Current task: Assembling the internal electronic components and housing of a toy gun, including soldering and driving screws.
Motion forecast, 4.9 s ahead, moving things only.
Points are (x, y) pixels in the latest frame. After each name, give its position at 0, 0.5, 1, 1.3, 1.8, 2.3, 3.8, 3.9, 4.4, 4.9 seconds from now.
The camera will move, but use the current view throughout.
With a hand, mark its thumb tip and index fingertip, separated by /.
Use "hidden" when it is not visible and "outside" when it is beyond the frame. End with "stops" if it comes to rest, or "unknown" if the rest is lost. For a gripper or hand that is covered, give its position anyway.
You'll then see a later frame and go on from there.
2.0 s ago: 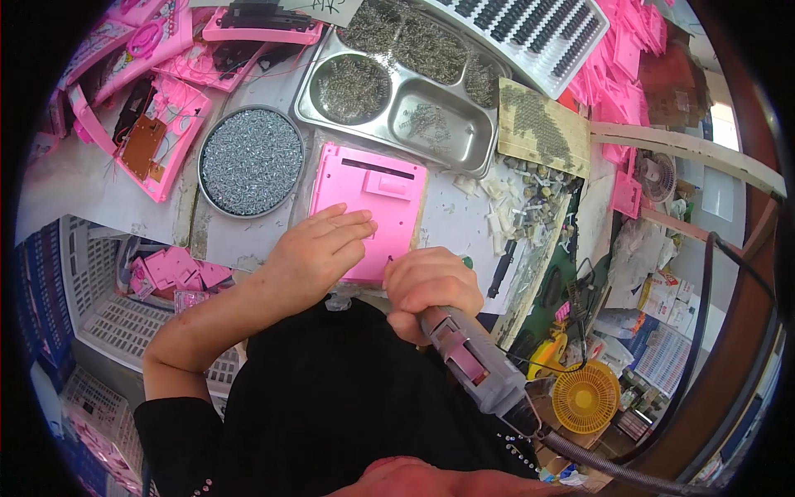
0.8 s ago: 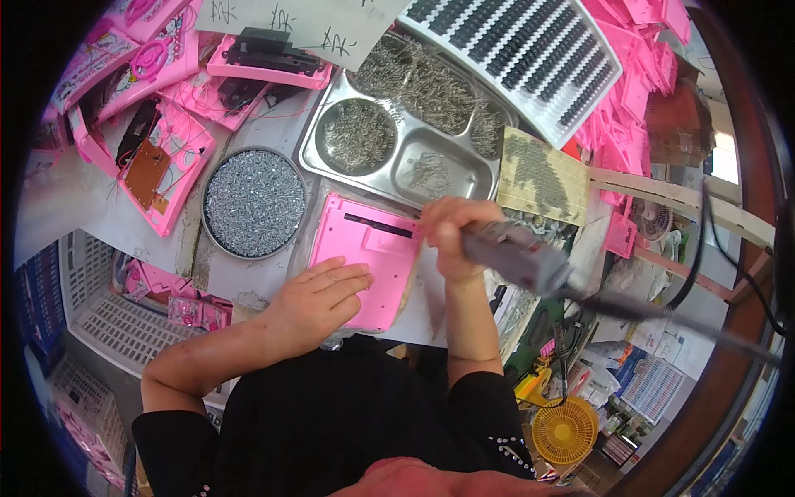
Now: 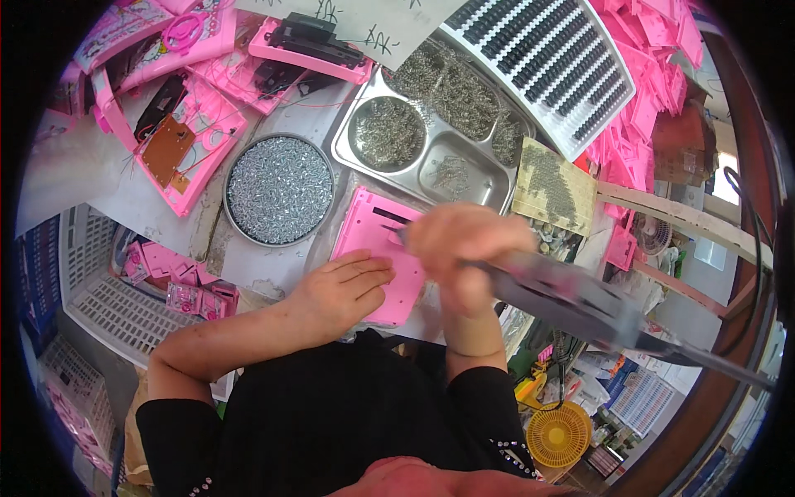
grey electric screwdriver: (547, 291) (536, 282) (526, 360) (531, 311) (486, 230) (522, 362) (496, 417) (495, 415) (480, 415) (436, 349)
closed pink toy housing: (383, 257) (382, 259) (368, 269) stops
left hand: (367, 305)/(378, 292) (378, 306)/(383, 295) (358, 272)/(355, 263) (334, 230)/(329, 214) (297, 188)/(287, 185) (313, 231)/(308, 226) (325, 287)/(328, 285) (328, 290)/(328, 285) (326, 299)/(321, 295) (303, 274)/(283, 278)
right hand: (451, 282)/(467, 253) (440, 278)/(441, 231) (450, 381)/(450, 332) (436, 295)/(454, 262) (381, 192)/(404, 188) (437, 373)/(449, 318) (401, 419)/(421, 376) (395, 420)/(417, 374) (375, 412)/(394, 378) (323, 325)/(343, 312)

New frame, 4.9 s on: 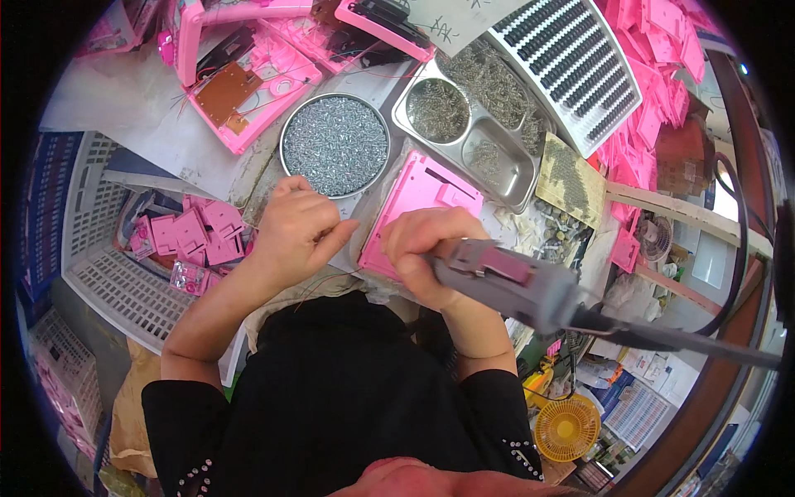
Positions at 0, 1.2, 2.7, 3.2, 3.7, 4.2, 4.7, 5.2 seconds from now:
grey electric screwdriver: (499, 280) (446, 368) (588, 327) (622, 354) (653, 366) (579, 277) (616, 302) (627, 222)
closed pink toy housing: (421, 209) (430, 231) (435, 229) (447, 238) (447, 235) (437, 233) (433, 235) (256, 240)
left hand: (347, 229)/(328, 231) (419, 206)/(435, 180) (421, 263)/(458, 214) (442, 246)/(473, 196) (442, 206)/(460, 184) (443, 204)/(456, 184) (444, 205)/(454, 184) (232, 219)/(220, 186)
right hand: (387, 258)/(411, 243) (369, 309)/(387, 299) (492, 287)/(506, 271) (529, 302)/(541, 282) (566, 300)/(576, 276) (496, 216)/(511, 212) (538, 224)/(551, 221) (580, 181)/(597, 174)

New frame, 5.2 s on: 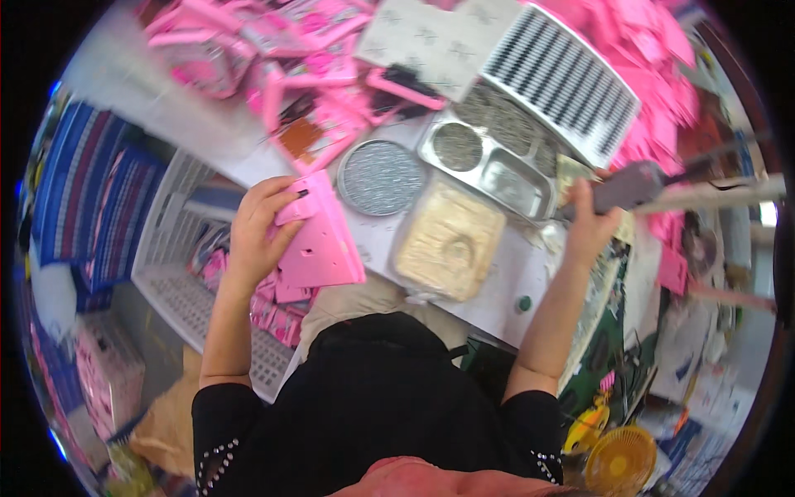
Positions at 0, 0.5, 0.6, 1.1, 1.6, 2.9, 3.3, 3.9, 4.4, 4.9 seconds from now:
grey electric screwdriver: (617, 193) (608, 183) (617, 181) (629, 138) stops
closed pink toy housing: (316, 232) (250, 267) (251, 257) hidden hidden hidden hidden hidden hidden hidden
open pink toy housing with circuit board: (317, 134) (317, 134) (317, 134) (308, 117) (444, 244) (450, 237) (452, 237) (448, 243) stops
left hand: (300, 222)/(293, 194) (257, 281)/(246, 277) (275, 237)/(269, 228) (300, 162)/(293, 152) (391, 289)/(396, 283) (392, 262)/(387, 258) (381, 295)/(382, 284) (396, 284)/(400, 272) stops
right hand: (580, 180)/(597, 171) (579, 176)/(596, 164) (583, 179)/(608, 166) (573, 240)/(609, 230) (473, 241)/(466, 218) (425, 284)/(430, 258) (403, 281)/(411, 264) (585, 145)/(588, 143) (606, 179)/(611, 174) (454, 279)/(463, 272)

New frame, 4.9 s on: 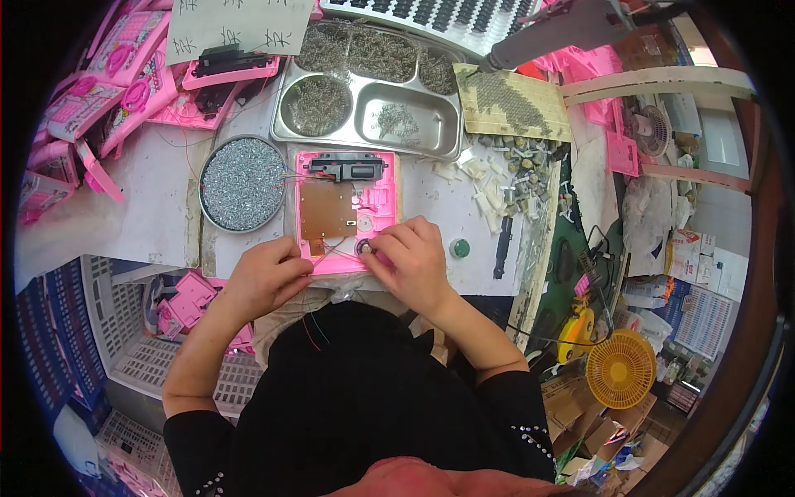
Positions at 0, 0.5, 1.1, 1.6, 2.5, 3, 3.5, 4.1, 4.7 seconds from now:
small white plastic latch: hidden hidden hidden (503, 217) (489, 191) (427, 164) (409, 145) (406, 145) (438, 136)
left hand: (307, 282)/(306, 270) (306, 283)/(306, 270) (306, 241)/(309, 224) (409, 124)/(406, 121) (387, 127)/(386, 122) (404, 135)/(407, 127) (408, 132)/(391, 136) (402, 146)/(392, 145) (342, 155)/(302, 167)
right hand: (370, 255)/(376, 246) (368, 255)/(377, 248) (490, 189)/(496, 180) (493, 219)/(498, 209) (473, 192)/(480, 181) (431, 147)/(419, 161) (413, 148)/(413, 153) (408, 156)/(409, 150) (424, 141)/(440, 132)

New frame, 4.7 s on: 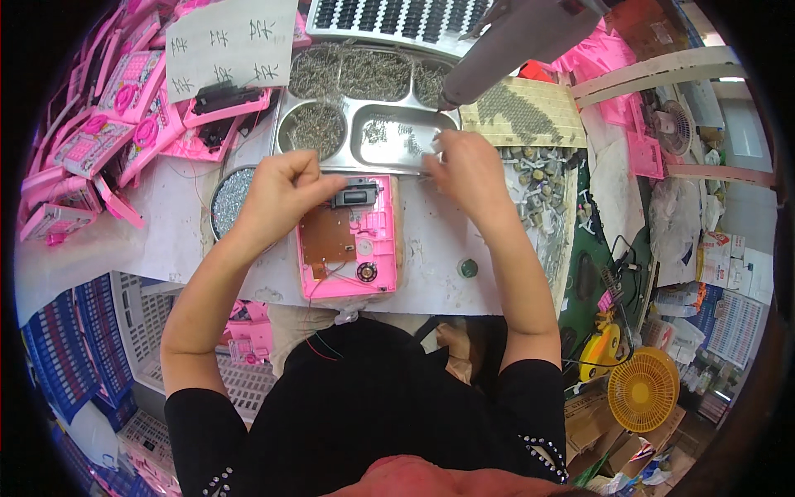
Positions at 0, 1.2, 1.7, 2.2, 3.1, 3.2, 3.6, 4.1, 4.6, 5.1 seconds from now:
small white plastic latch: (439, 152) (392, 255) (375, 247) (375, 248) hidden hidden hidden hidden hidden (371, 248)
left hand: (336, 181)/(296, 196) (347, 281)/(344, 252) (343, 275)/(345, 246) (347, 277)/(351, 249) (378, 242)/(372, 239) (377, 243)/(371, 240) (378, 242)/(376, 240) (382, 242)/(377, 237) (378, 236)/(376, 226) (347, 237)/(344, 229)
right hand: (424, 158)/(441, 148) (409, 268)/(404, 248) (392, 254)/(386, 238) (394, 259)/(386, 242) (398, 268)/(386, 252) (398, 269)/(385, 255) (398, 266)/(385, 252) (397, 267)/(385, 252) (397, 265)/(387, 248) (391, 261)/(383, 244)

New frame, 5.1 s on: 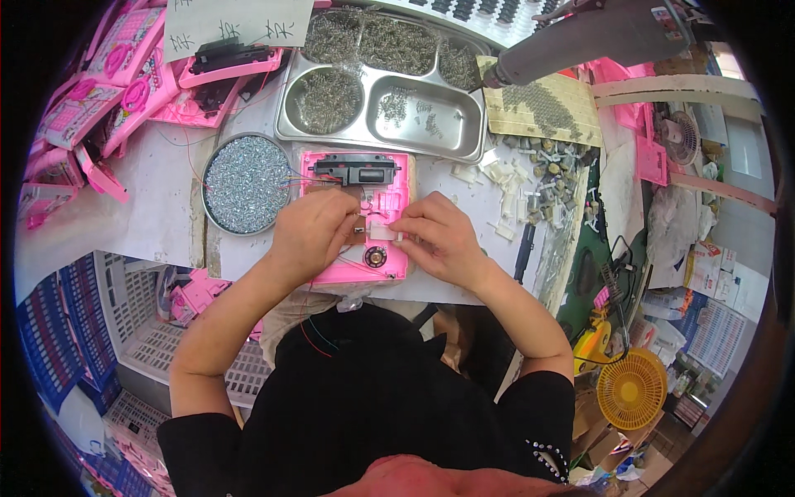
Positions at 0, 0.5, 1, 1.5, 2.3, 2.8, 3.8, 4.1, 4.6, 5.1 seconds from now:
small metal cylinder with white stem: hidden hidden hidden (511, 155) (509, 233) (503, 228) (481, 257) (478, 256) (432, 283) (424, 281)
left hand: (355, 217)/(353, 208) (352, 221)/(350, 211) (344, 256)/(357, 246) (347, 263)/(356, 249) (500, 232)/(494, 230) (499, 96)/(505, 90) (448, 224)/(457, 215) (392, 283)/(403, 278) (409, 297)/(406, 277) (404, 294)/(393, 281)
right hand: (400, 245)/(395, 227) (410, 247)/(406, 215) (531, 202)/(533, 192) (502, 157)/(512, 151) (498, 247)/(513, 215) (495, 243)/(508, 211) (479, 270)/(483, 246) (478, 264)/(484, 239) (439, 298)/(425, 260) (420, 298)/(420, 258)

